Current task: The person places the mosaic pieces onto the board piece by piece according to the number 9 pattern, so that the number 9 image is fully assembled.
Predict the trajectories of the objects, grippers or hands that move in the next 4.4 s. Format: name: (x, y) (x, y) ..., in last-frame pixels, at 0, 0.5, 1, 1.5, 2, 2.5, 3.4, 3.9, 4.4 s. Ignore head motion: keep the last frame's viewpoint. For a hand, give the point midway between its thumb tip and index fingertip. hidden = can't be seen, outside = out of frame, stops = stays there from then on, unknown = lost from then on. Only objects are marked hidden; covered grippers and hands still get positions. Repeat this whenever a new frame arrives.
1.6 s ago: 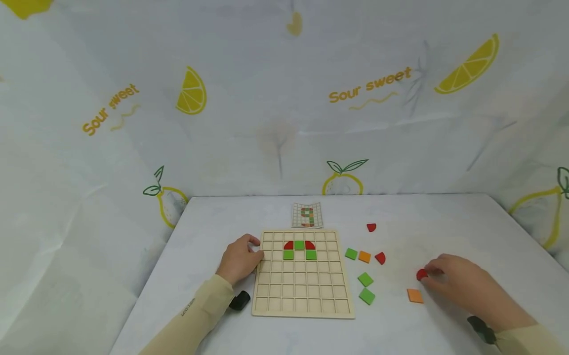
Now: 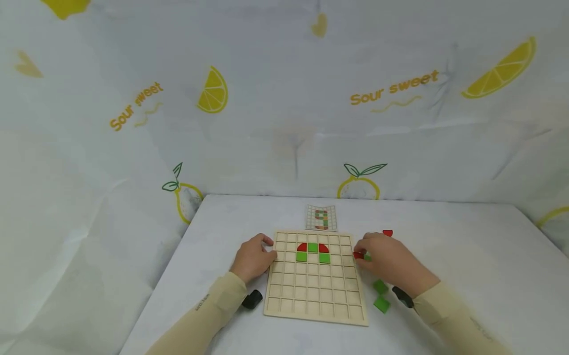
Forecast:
red quarter-circle mosaic piece: (358, 255) (314, 257) (301, 264) stops
right hand: (364, 264) (322, 264) (308, 269) (307, 270) (307, 270) (308, 270) (366, 261) (371, 265) (372, 265)

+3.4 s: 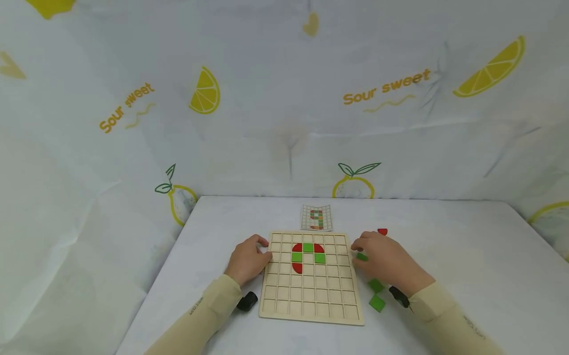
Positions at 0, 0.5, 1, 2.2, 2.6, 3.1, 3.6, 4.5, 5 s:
green square mosaic piece: (362, 256) (362, 257) (362, 257) (329, 256) (314, 263) (308, 266) stops
right hand: (360, 260) (366, 264) (366, 263) (331, 262) (318, 268) (314, 271) (313, 272) (316, 269) (355, 263)

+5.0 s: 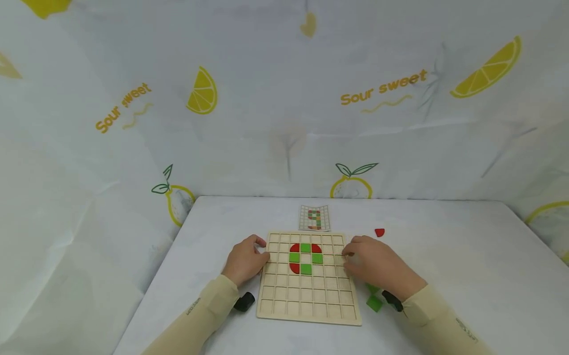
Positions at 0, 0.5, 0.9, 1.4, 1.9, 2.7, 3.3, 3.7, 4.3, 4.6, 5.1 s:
orange square mosaic piece: (372, 262) (373, 262) (373, 261) (373, 261) (373, 261) (343, 257) (321, 264) (318, 267) stops
right hand: (352, 264) (378, 265) (379, 266) (378, 266) (378, 266) (347, 262) (327, 269) stops

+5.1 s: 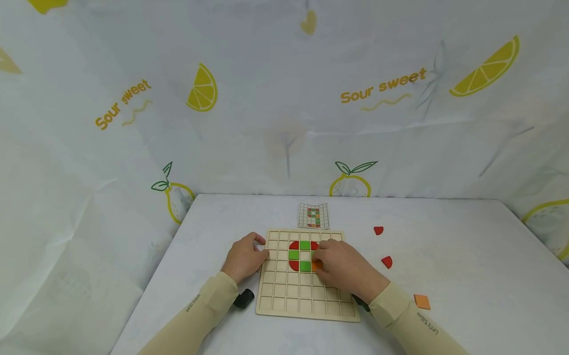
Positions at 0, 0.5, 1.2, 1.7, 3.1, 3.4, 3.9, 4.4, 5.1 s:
green square mosaic piece: (373, 300) (373, 300) (373, 300) (371, 297) (322, 273) (318, 277) stops
right hand: (323, 269) (337, 269) (385, 303) (377, 308) (327, 279) (325, 279) (324, 280) (324, 281) (332, 278)

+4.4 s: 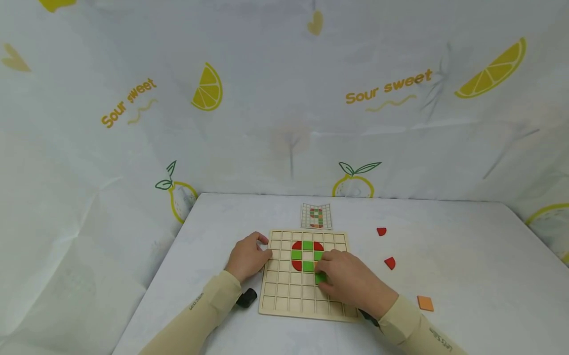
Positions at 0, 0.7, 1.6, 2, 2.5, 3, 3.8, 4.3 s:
green square mosaic piece: hidden hidden (371, 280) (372, 280) (369, 279) (350, 276) (323, 289) (321, 292)
right hand: (327, 281) (334, 279) (376, 289) (378, 286) (376, 286) (357, 283) (331, 293) (329, 295)

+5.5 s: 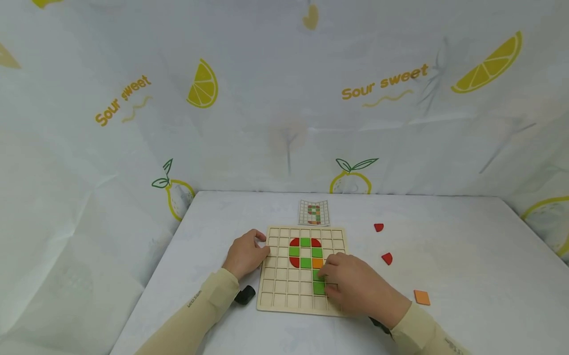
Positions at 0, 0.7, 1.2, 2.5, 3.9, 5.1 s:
red quarter-circle mosaic piece: (387, 258) (387, 258) (394, 257) (368, 265) (319, 299) (319, 298)
right hand: (332, 286) (380, 259) (395, 263) (374, 274) (327, 305) (324, 305)

